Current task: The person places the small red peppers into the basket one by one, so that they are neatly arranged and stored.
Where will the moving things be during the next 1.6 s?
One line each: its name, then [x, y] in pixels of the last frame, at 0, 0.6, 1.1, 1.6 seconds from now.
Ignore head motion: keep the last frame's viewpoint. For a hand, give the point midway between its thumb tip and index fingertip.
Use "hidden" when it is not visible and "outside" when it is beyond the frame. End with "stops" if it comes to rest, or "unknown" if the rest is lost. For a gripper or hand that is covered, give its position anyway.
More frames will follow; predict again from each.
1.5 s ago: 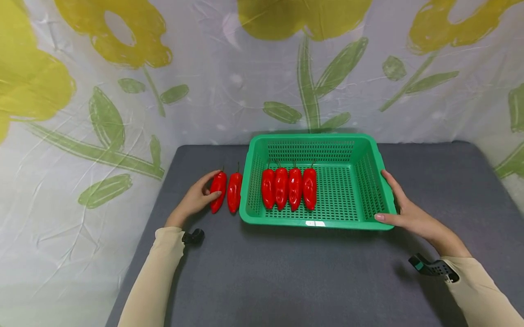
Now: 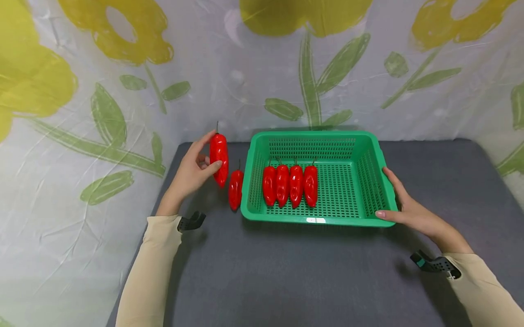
small red pepper: [219, 159] [254, 154] [290, 151] [317, 155]
left hand: [216, 149] [250, 144] [290, 140] [319, 142]

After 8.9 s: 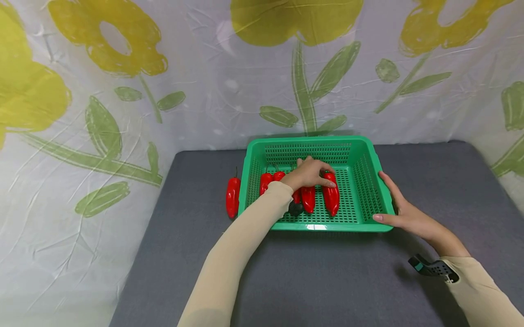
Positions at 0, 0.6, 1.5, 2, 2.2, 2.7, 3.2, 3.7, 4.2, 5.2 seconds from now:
left hand: [330, 179] [324, 176] [324, 176] [324, 170] [321, 164] [274, 147] [225, 162] [227, 182] [232, 187] [228, 187]

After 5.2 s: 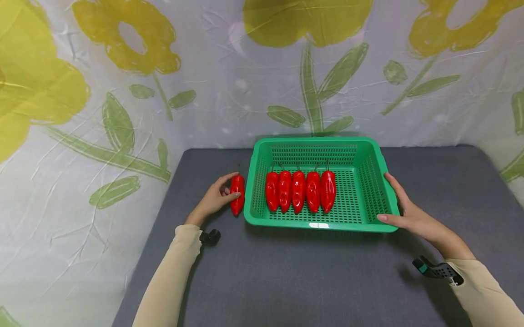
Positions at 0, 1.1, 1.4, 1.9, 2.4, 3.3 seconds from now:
small red pepper: [237, 194] [225, 173] [232, 164] [262, 154] [295, 153] [332, 164]
left hand: [235, 184] [222, 161] [230, 151] [262, 141] [297, 143] [337, 153]

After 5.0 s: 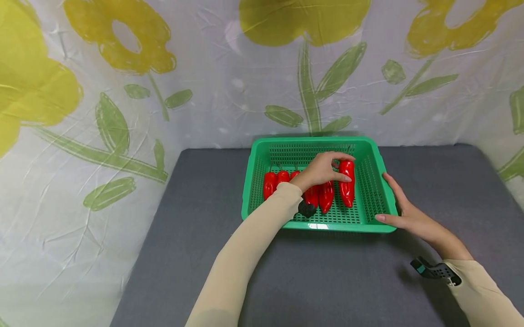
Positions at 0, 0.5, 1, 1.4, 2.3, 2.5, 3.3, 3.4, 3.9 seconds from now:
left hand: [348, 169] [346, 171] [344, 175] [343, 176] [340, 178] [339, 178] [339, 176] [340, 174] [340, 167]

